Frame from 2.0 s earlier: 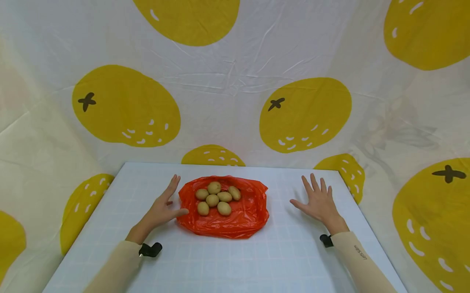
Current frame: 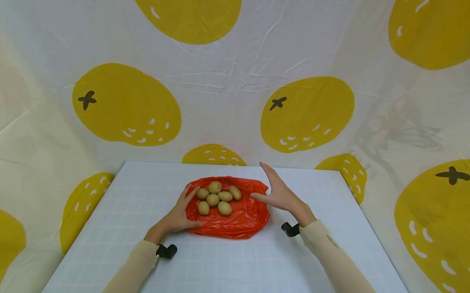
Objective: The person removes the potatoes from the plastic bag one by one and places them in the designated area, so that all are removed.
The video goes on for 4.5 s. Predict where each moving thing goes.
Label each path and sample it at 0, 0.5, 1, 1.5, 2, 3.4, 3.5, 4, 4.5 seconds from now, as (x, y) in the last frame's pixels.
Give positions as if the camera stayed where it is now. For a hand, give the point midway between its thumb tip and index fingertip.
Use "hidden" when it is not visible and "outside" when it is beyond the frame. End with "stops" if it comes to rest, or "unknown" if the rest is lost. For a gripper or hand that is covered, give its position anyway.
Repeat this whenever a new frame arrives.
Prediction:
right hand: (255, 179) (240, 179) (228, 186) (227, 190) (230, 190) (231, 193) (231, 194) (232, 193) (234, 188)

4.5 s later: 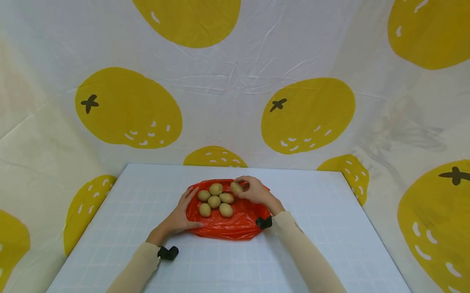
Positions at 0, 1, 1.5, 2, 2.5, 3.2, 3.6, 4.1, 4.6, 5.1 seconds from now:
oblong brown potato: (236, 189) (262, 176) (272, 182) (279, 188) (281, 192) (279, 194) stops
right hand: (235, 190) (261, 176) (272, 182) (278, 188) (280, 191) (279, 195) (277, 195) (276, 196) (276, 195) (278, 190)

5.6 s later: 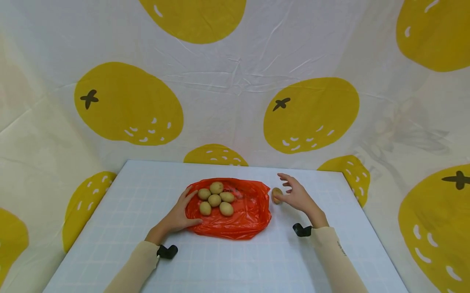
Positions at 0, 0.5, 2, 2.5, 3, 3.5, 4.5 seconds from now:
right hand: (275, 185) (267, 182) (241, 183) (231, 189) (226, 192) (227, 196) (226, 198)

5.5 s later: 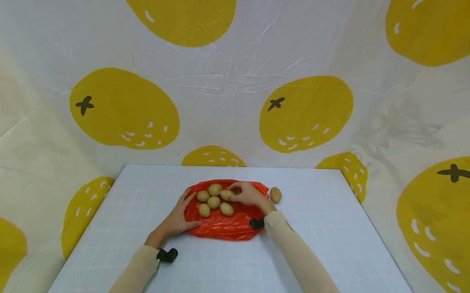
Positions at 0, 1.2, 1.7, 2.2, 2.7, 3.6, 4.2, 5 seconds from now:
pale yellow oval potato: (227, 195) (231, 191) (234, 188) (238, 187) (243, 184) (252, 178) (264, 176) (276, 178)
right hand: (226, 197) (230, 193) (234, 191) (238, 190) (243, 186) (253, 181) (264, 178) (277, 180)

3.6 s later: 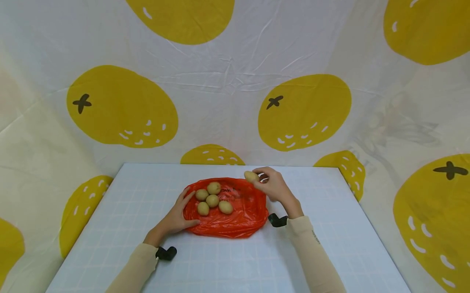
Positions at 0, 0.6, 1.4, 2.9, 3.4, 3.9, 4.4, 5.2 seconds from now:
pale yellow oval potato: (251, 177) (263, 175) (275, 177) (286, 190) stops
right hand: (252, 179) (262, 176) (276, 178) (288, 191) stops

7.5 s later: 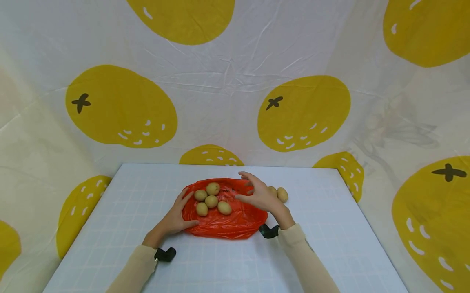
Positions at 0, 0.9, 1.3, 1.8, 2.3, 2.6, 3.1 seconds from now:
right hand: (235, 186) (225, 195) (222, 201) (220, 204) (220, 208) stops

